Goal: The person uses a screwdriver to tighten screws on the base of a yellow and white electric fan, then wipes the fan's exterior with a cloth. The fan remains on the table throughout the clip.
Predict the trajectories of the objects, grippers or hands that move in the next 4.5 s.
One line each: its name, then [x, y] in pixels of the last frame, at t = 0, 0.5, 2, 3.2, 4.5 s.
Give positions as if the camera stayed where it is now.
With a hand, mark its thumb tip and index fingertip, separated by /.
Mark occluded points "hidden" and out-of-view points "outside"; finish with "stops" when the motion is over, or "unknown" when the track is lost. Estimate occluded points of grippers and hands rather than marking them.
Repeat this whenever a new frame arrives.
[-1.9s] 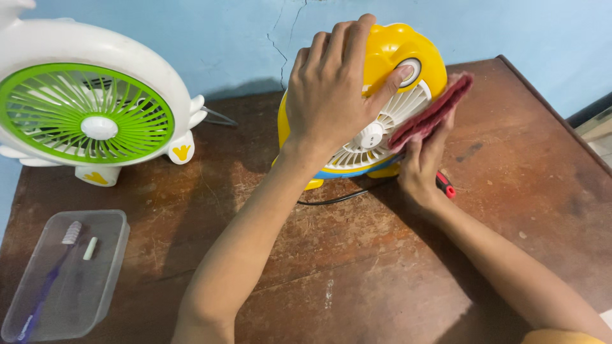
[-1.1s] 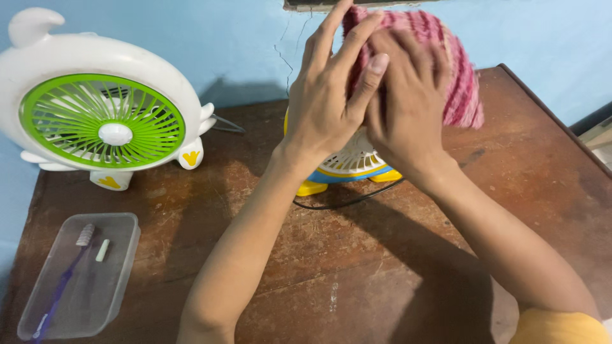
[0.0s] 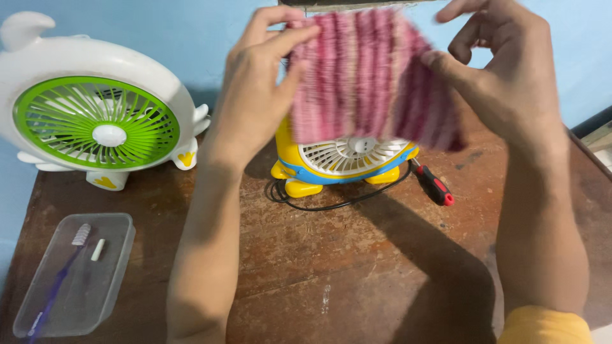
yellow minion-style desk fan: [350, 140] [352, 124] [353, 123] [360, 126] [362, 123]
pink striped cloth: [368, 78] [346, 105] [357, 81] [353, 112] [333, 120]
left hand: [311, 67]/[317, 31] [303, 74]/[326, 42] [410, 78]/[421, 31] [403, 75]/[396, 28] [329, 80]/[326, 39]
right hand: [422, 60]/[441, 21] [375, 83]/[384, 59] [428, 40]/[397, 51] [426, 46]/[402, 36] [417, 49]/[396, 39]

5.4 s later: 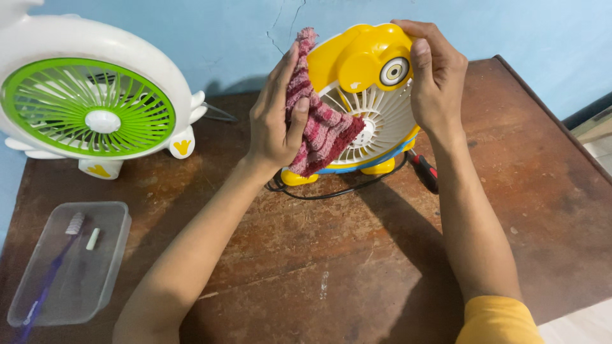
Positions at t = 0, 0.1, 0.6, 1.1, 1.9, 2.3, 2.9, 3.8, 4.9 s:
pink striped cloth: [318, 122] [320, 123] [325, 120] [324, 122] [324, 124] [318, 128] [315, 131] [353, 91] [330, 103]
left hand: [304, 99]/[292, 53] [303, 100]/[294, 54] [316, 109]/[305, 61] [316, 105]/[297, 61] [313, 122]/[310, 83] [308, 114]/[269, 64] [294, 116]/[273, 70] [389, 34]/[402, 6] [302, 53]/[311, 19]
right hand: [417, 36]/[397, 26] [415, 41]/[397, 26] [395, 53]/[399, 30] [392, 51]/[398, 30] [394, 55]/[399, 30] [394, 52]/[398, 27] [391, 51]/[398, 29] [418, 39]/[403, 29] [393, 50]/[410, 35]

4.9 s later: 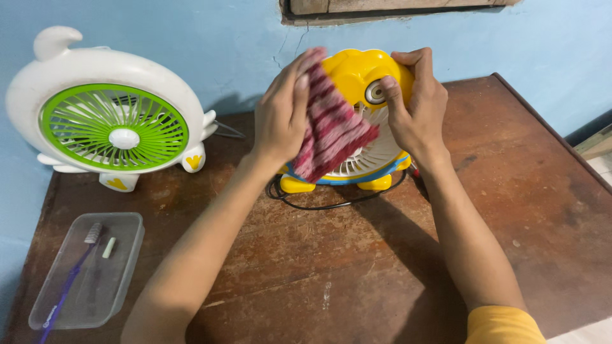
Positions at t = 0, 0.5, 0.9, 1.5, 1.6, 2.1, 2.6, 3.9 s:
yellow minion-style desk fan: [352, 124] [346, 133] [346, 124] [333, 123] [328, 121] [281, 93] [269, 85] [269, 85]
pink striped cloth: [327, 122] [361, 95] [327, 102] [268, 190] [262, 193] [224, 241] [220, 254] [220, 254]
left hand: [302, 78]/[310, 49] [387, 84]/[399, 51] [322, 105]/[317, 60] [255, 194]/[254, 164] [247, 194]/[248, 170] [214, 245]/[213, 229] [240, 187]/[208, 146] [260, 183]/[228, 139]
right hand: [384, 74]/[399, 61] [405, 71]/[400, 70] [387, 78]/[398, 65] [351, 102]/[378, 58] [347, 99]/[373, 57] [297, 70]/[318, 27] [285, 77]/[321, 5] unknown

